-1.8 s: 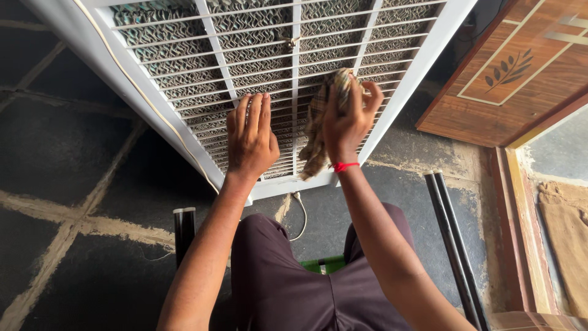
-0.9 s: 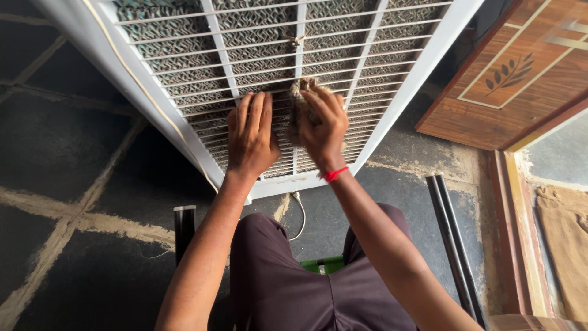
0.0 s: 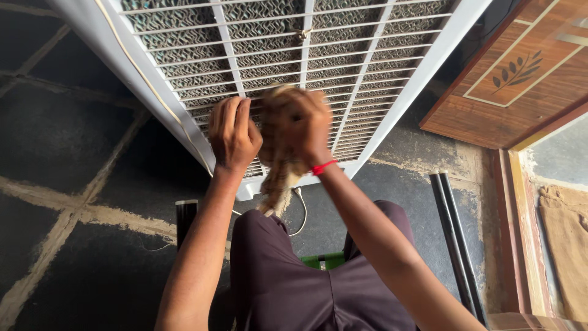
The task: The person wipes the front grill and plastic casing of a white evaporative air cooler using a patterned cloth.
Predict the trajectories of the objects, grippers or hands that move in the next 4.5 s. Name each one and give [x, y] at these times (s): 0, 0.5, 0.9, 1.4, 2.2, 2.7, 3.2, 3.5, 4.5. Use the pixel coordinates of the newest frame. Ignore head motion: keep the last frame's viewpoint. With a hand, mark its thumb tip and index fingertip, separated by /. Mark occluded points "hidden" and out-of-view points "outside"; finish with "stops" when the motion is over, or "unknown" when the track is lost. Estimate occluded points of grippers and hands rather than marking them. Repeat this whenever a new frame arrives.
beige plaid cloth: [278, 143] [342, 98] [301, 118] [298, 112] [293, 114] [265, 137] [291, 118] [327, 123] [380, 116]
left hand: [245, 114]/[247, 99] [253, 122]/[254, 99] [256, 123]/[256, 101] [242, 113]/[240, 94] [225, 111]/[225, 93] [221, 109]/[224, 94] [237, 113]/[237, 94] stops
right hand: [285, 107]/[281, 96] [321, 110]/[343, 88] [305, 120]/[304, 92] [306, 115]/[305, 92] [297, 105]/[299, 80] [279, 106]/[277, 83] [299, 110]/[292, 85] [351, 95]/[352, 73] [412, 72]/[411, 64]

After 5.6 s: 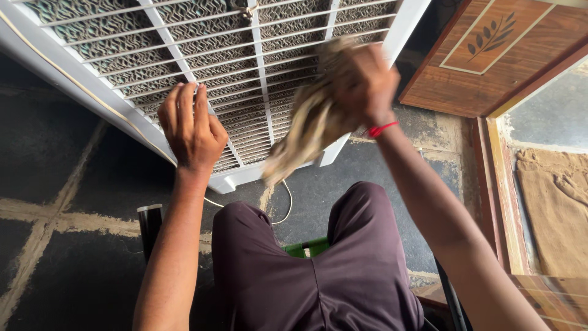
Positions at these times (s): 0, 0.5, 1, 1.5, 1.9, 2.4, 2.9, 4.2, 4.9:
beige plaid cloth: [314, 112] [314, 97] [334, 83] [351, 87] [300, 119] [300, 81] [305, 103] [281, 119] [257, 113]
left hand: [202, 110]/[201, 87] [201, 109]/[200, 85] [245, 104]/[250, 80] [296, 91]/[297, 61] [269, 103]/[278, 77] [232, 113]/[233, 78] [234, 114]/[232, 79] [231, 114]/[231, 81] [267, 129]/[232, 101]
right hand: [346, 68]/[347, 54] [329, 74]/[323, 54] [339, 77]/[341, 53] [372, 59]/[375, 40] [322, 87]/[326, 63] [298, 87]/[292, 62] [312, 78]/[319, 54] [306, 76]/[309, 62] [258, 101]/[258, 84]

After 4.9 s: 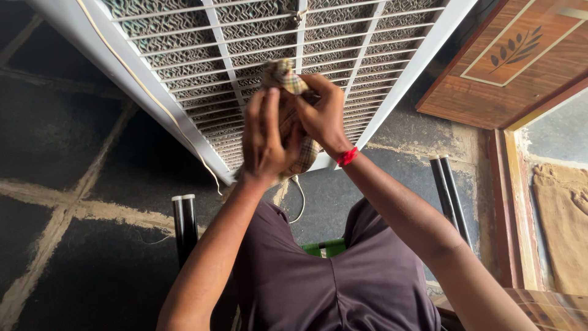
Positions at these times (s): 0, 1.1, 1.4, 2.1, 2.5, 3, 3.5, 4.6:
beige plaid cloth: [289, 106] [299, 107] [280, 79] [198, 99] [305, 101] [269, 75] [230, 104] [203, 113]
left hand: [298, 121]/[269, 91] [275, 82]/[267, 76] [284, 78]/[273, 66] [188, 89]/[171, 82] [298, 86]/[290, 77] [276, 76]/[267, 67] [202, 89]/[191, 83] [160, 101]/[137, 101]
right hand: [289, 94]/[291, 78] [379, 70]/[381, 51] [380, 68]/[383, 49] stops

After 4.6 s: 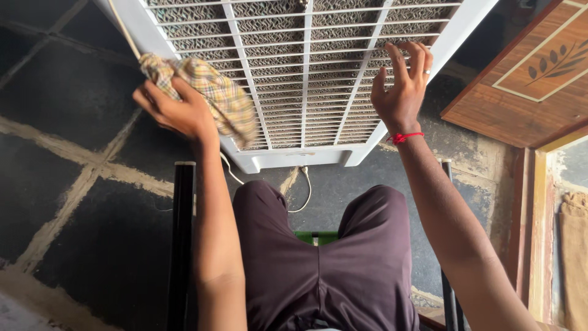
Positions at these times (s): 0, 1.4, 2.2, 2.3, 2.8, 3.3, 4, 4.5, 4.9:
beige plaid cloth: [210, 94] [268, 111] [316, 97] [300, 97] [252, 97] [216, 91] [237, 85] [297, 97] [327, 89]
left hand: [171, 78]/[151, 76] [243, 83]/[240, 66] [305, 75]/[305, 65] [287, 78]/[287, 67] [301, 77]/[300, 67] [239, 81]/[239, 71] [259, 71]/[256, 62] [288, 108]/[299, 90] [256, 97]/[257, 67]
right hand: [385, 70]/[389, 45] [389, 68]/[392, 42] [384, 69]/[387, 46] [384, 70]/[387, 46] [388, 69]/[390, 45] [384, 67]/[386, 43] [385, 68]/[387, 42] [296, 122]/[308, 75] [344, 85]/[350, 58]

